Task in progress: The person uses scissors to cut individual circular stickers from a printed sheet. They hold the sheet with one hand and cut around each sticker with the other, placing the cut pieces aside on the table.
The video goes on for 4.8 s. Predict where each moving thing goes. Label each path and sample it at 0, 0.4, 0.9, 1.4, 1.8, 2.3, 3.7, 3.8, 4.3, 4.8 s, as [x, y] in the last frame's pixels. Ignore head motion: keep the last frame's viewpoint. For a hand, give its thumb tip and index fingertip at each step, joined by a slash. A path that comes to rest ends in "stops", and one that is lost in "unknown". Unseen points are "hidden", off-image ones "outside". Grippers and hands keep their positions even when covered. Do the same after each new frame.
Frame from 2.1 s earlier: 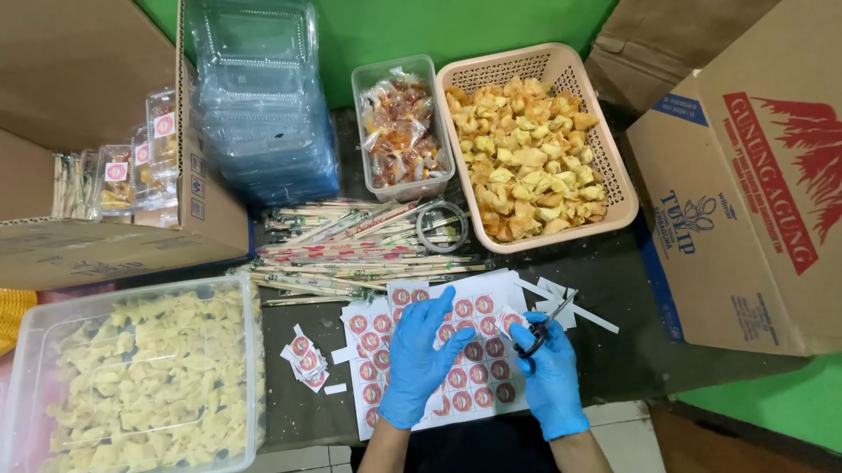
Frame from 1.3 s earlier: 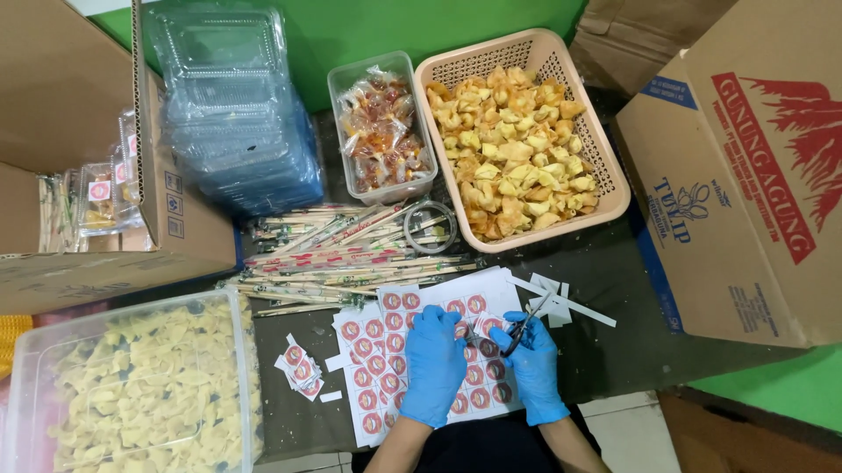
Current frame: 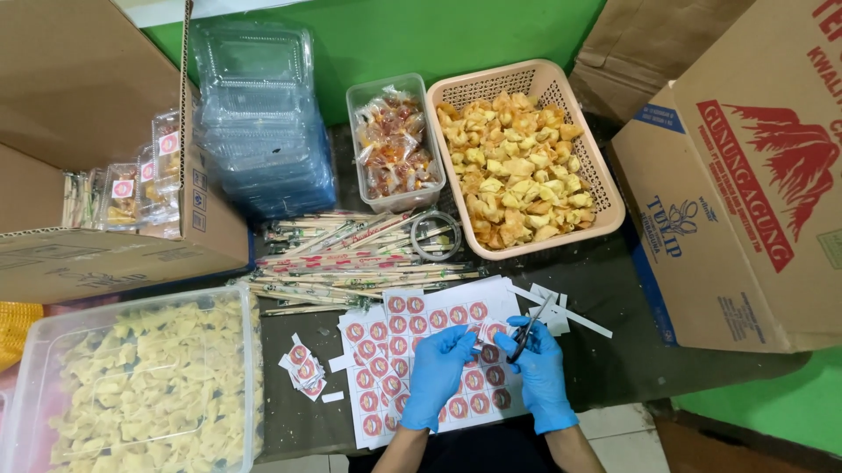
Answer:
black-handled scissors: [525, 332] [515, 335] [518, 336] [519, 337] [509, 341] [504, 343] [516, 360] [516, 360] [517, 359] [509, 353]
small square-cut red sticker: [476, 336] [475, 333] [480, 335] [486, 340] [477, 343] [475, 343] [474, 348] [474, 349] [476, 346] [476, 353]
left hand: [471, 336]/[475, 330] [475, 339]/[480, 344] [475, 336]/[467, 318] [495, 360]/[473, 306] [486, 359]/[479, 318] [487, 348]/[483, 319] [463, 349]/[472, 323] [462, 353]/[472, 325] [469, 351]/[473, 322] [475, 366]/[482, 333]
right hand: [500, 337]/[511, 324] [493, 338]/[499, 324] [496, 337]/[503, 319] [499, 336]/[500, 326] [487, 342]/[486, 336] [487, 346]/[483, 330] [485, 364]/[498, 339] [485, 365]/[498, 340] [490, 361]/[498, 336] [495, 352]/[488, 346]

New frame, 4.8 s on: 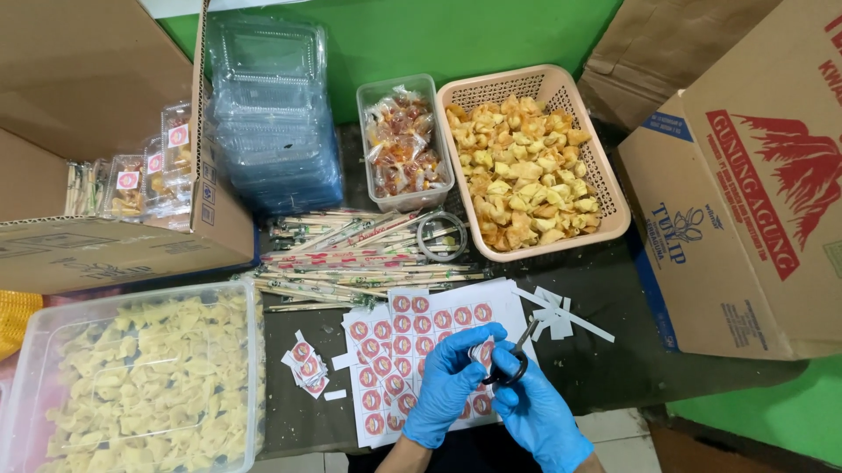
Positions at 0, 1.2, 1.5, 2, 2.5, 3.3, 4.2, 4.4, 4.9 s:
black-handled scissors: [514, 353] [494, 365] [490, 355] [508, 349] [517, 348] [521, 352] [505, 343] [531, 334] [520, 333]
small square-cut red sticker: [483, 352] [453, 358] [322, 364] [312, 366] stops
sticker strip with wide white margin: [418, 342] [418, 342] [418, 342] [418, 342] [418, 342] [422, 341] [462, 348] [489, 337] [475, 347]
narrow strip of red stickers: [401, 346] [401, 346] [401, 346] [401, 346] [399, 346] [408, 345] [380, 363] [379, 371] [382, 358]
left hand: [483, 364]/[490, 332] [450, 362]/[448, 347] [318, 369]/[309, 360] [309, 366]/[299, 351] [415, 324]/[383, 311] [403, 324]/[408, 311] [379, 330]/[377, 314] [376, 332]/[371, 326] [474, 365]/[463, 344]
right hand: [501, 352]/[493, 346] [465, 365]/[473, 357] [458, 358]/[464, 345] [477, 349]/[484, 336] [484, 349]/[492, 337] [488, 351]/[497, 339] [471, 346]/[481, 329] [499, 336]/[513, 317] [484, 340]/[494, 311]

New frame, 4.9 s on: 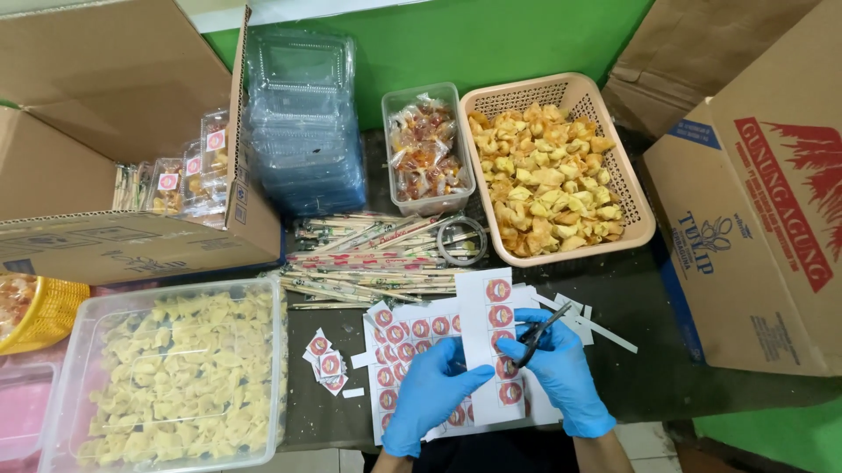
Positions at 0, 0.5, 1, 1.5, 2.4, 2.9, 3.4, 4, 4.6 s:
black-handled scissors: [537, 336] [547, 365] [574, 354] [574, 313] [526, 401] [526, 405] [525, 404] [525, 400] [524, 384]
sticker strip with wide white margin: [491, 346] [476, 331] [495, 385] [481, 338] [490, 298] [491, 303] [487, 299] [490, 298] [494, 293]
left hand: [490, 366]/[479, 345] [480, 345]/[471, 327] [469, 391]/[475, 350] [468, 364]/[472, 331] [483, 351]/[469, 290] [485, 356]/[471, 295] [484, 355]/[468, 291] [486, 353]/[472, 293] [487, 334]/[473, 275]
right hand: [501, 342]/[511, 314] [511, 363]/[519, 335] [546, 369]/[533, 334] [557, 310]/[564, 277] [509, 402]/[499, 381] [510, 412]/[501, 386] [510, 410]/[500, 387] [511, 411]/[506, 382] [520, 386]/[531, 377]

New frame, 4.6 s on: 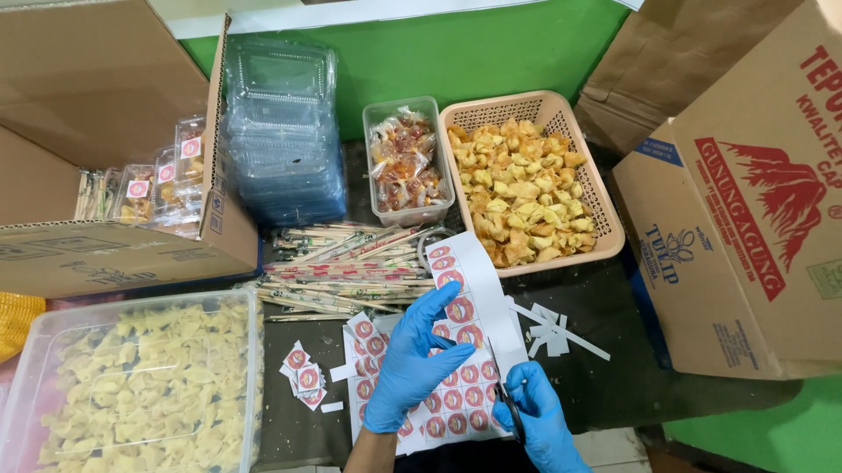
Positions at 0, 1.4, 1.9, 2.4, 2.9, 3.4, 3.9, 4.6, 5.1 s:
sticker strip with wide white margin: [476, 305] [479, 307] [484, 310] [486, 313] [492, 316] [494, 317] [495, 319] [497, 324] [500, 328]
left hand: [468, 345]/[455, 286] [472, 353]/[461, 294] [477, 357]/[468, 295] [479, 360]/[471, 295] [483, 364]/[476, 297] [484, 365]/[476, 300] [485, 369]/[478, 303] [489, 374]/[482, 307] [491, 377]/[486, 311]
right hand: [501, 397]/[510, 387] [499, 398]/[518, 400] [503, 398]/[522, 399] [504, 396]/[522, 397] [505, 395]/[521, 397] [502, 396]/[521, 399] [500, 397]/[512, 393] [504, 395]/[510, 386] [506, 393]/[511, 361]

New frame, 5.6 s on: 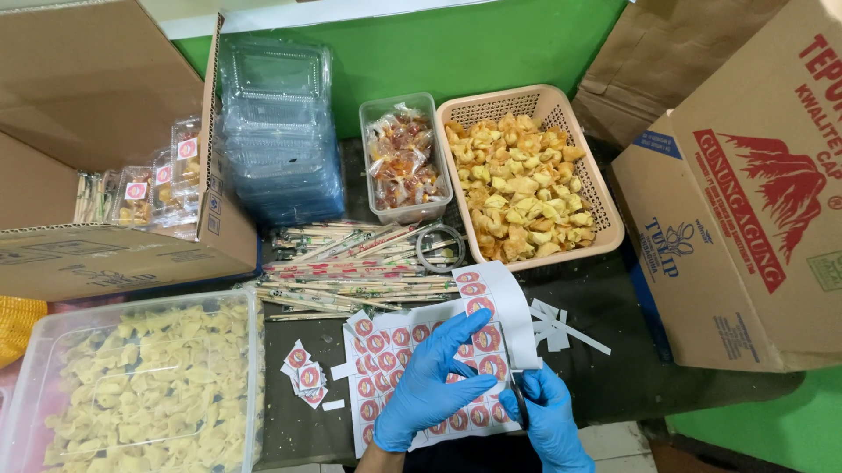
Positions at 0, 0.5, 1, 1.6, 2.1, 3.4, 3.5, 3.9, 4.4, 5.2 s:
left hand: [490, 379]/[487, 313] [489, 380]/[489, 314] [497, 383]/[491, 317] [499, 388]/[493, 321] [502, 390]/[496, 325] [490, 342]/[483, 309] [490, 341]/[485, 309] [490, 344]/[483, 310] [491, 348]/[483, 313] [493, 354]/[486, 318]
right hand: [506, 387]/[510, 353] [508, 387]/[513, 356] [512, 386]/[516, 352] [510, 386]/[518, 351] [514, 384]/[521, 351] [507, 387]/[511, 356] [507, 387]/[511, 354] [509, 387]/[512, 354] [508, 386]/[514, 352] [510, 387]/[528, 392]

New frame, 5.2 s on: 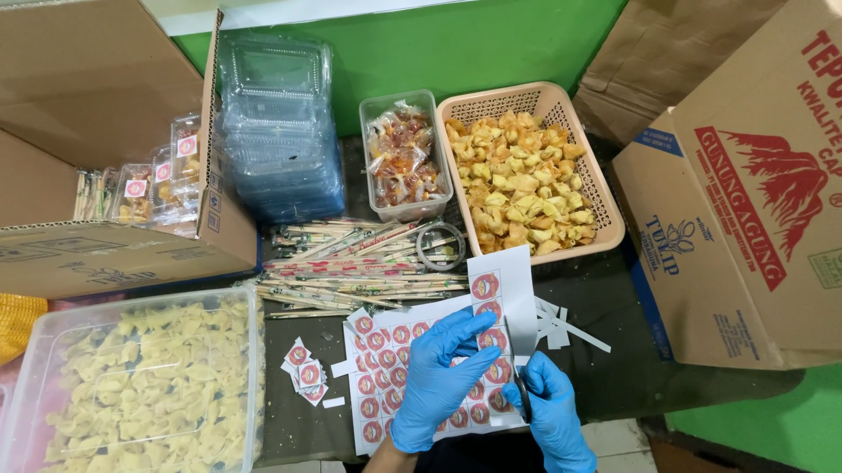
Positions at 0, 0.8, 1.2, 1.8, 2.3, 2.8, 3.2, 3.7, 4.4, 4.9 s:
sticker strip with wide white margin: [504, 334] [505, 337] [504, 338] [506, 343] [506, 344] [505, 349] [500, 354] stops
left hand: [495, 351]/[488, 316] [497, 354]/[491, 317] [496, 356]/[489, 320] [499, 360]/[492, 324] [499, 364]/[493, 328] [494, 347]/[488, 313] [491, 332]/[486, 306] [496, 340]/[491, 314] stops

